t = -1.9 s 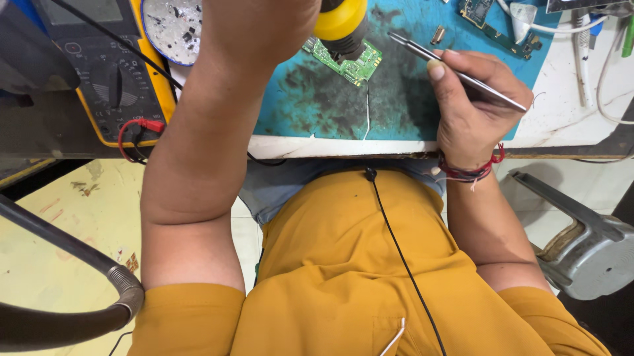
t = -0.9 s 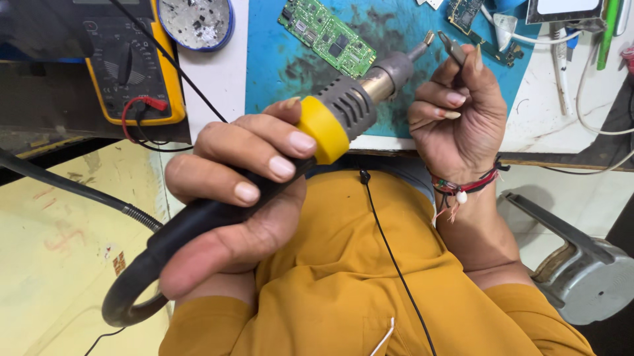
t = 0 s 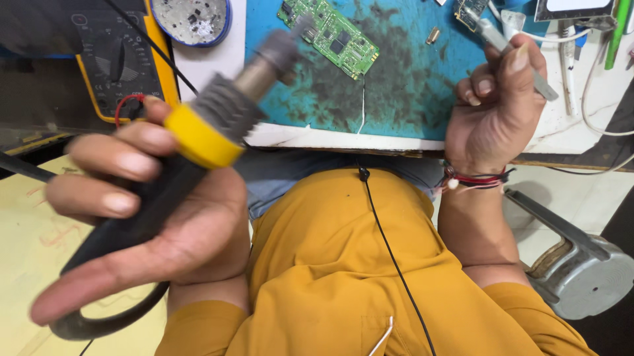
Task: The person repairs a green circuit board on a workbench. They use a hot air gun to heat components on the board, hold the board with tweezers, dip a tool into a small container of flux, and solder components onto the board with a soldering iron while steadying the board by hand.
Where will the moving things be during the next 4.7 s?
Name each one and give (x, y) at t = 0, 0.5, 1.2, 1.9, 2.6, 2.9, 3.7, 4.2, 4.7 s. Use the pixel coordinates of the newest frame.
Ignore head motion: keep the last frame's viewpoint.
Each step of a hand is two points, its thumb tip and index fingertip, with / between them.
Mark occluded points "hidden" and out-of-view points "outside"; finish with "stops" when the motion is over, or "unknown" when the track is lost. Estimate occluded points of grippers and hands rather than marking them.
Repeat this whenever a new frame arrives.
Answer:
hot air gun with yellow collar: (203, 138) outside outside hidden hidden hidden hidden hidden hidden
metal tweezers: (507, 51) (467, 74) (510, 4) outside (450, 52) (447, 59) (451, 47) stops
left hand: (33, 324)/(129, 198) outside/(26, 50) (242, 116)/(244, 121) (356, 95)/(341, 97) (367, 103)/(351, 101) (375, 99)/(362, 99) stops
right hand: (525, 62)/(519, 55) (459, 72)/(474, 59) outside outside (430, 40)/(442, 31) (427, 51)/(439, 39) (430, 38)/(441, 30) stops

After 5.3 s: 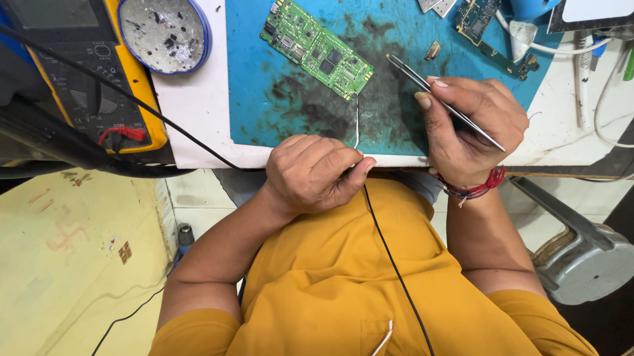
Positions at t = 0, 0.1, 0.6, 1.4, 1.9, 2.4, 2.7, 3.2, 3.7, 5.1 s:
metal tweezers: (447, 103) (447, 102) (442, 108) (443, 115) (443, 115) (442, 114) (442, 114) (442, 110) (445, 103) (464, 133)
right hand: (421, 90)/(435, 85) (422, 90)/(436, 85) (421, 94)/(432, 91) (423, 99)/(435, 100) (421, 97)/(433, 99) (423, 98)/(431, 99) (420, 97)/(430, 99) (422, 98)/(432, 96) (422, 92)/(434, 87) (442, 122)/(461, 113)

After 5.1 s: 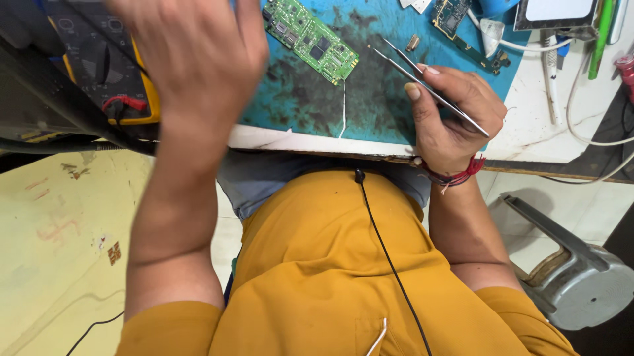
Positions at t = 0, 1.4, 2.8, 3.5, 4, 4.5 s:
metal tweezers: (432, 91) (365, 53) (367, 57) (330, 161) (90, 293) (143, 152)
small white magnifying loupe: hidden (323, 75) (324, 76) (267, 70) stops
right hand: (412, 83)/(428, 71) (353, 75)/(351, 50) (352, 80)/(351, 55) (306, 149)/(304, 134) unknown

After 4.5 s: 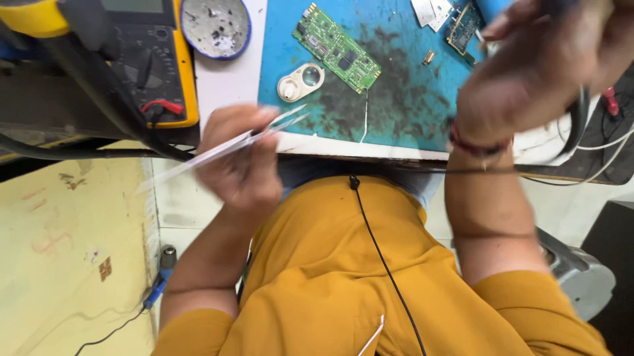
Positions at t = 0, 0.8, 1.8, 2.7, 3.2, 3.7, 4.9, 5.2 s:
metal tweezers: (226, 148) (204, 42) (174, 53) (295, 72) (335, 77) stops
soldering iron with dark grey handle: (565, 12) (437, 89) (434, 89) (452, 81) (452, 102) (450, 99) (442, 113) (442, 117)
left hand: (269, 134)/(261, 121) (239, 23)/(232, 13) (222, 30)/(212, 24) (337, 61)/(334, 50) (363, 65)/(360, 57) stops
right hand: (577, 26)/outside (432, 97)/(447, 82) (428, 100)/(443, 83) (436, 81)/(460, 67) (436, 91)/(437, 86) (430, 84)/(428, 83) (419, 95)/(425, 90) (420, 97)/(425, 93)

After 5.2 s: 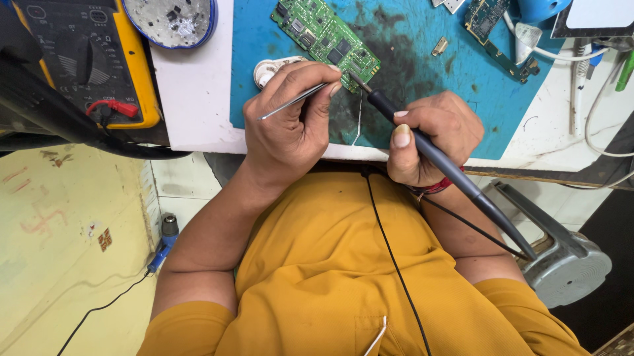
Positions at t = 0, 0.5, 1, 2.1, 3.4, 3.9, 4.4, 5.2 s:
soldering iron with dark grey handle: (426, 146) (421, 146) (421, 147) (421, 146) (418, 150) (416, 149) stops
right hand: (402, 120)/(409, 115) (397, 122)/(406, 117) (397, 123)/(407, 118) (385, 118)/(396, 111) (385, 121)/(396, 117) (381, 120)/(395, 115) stops

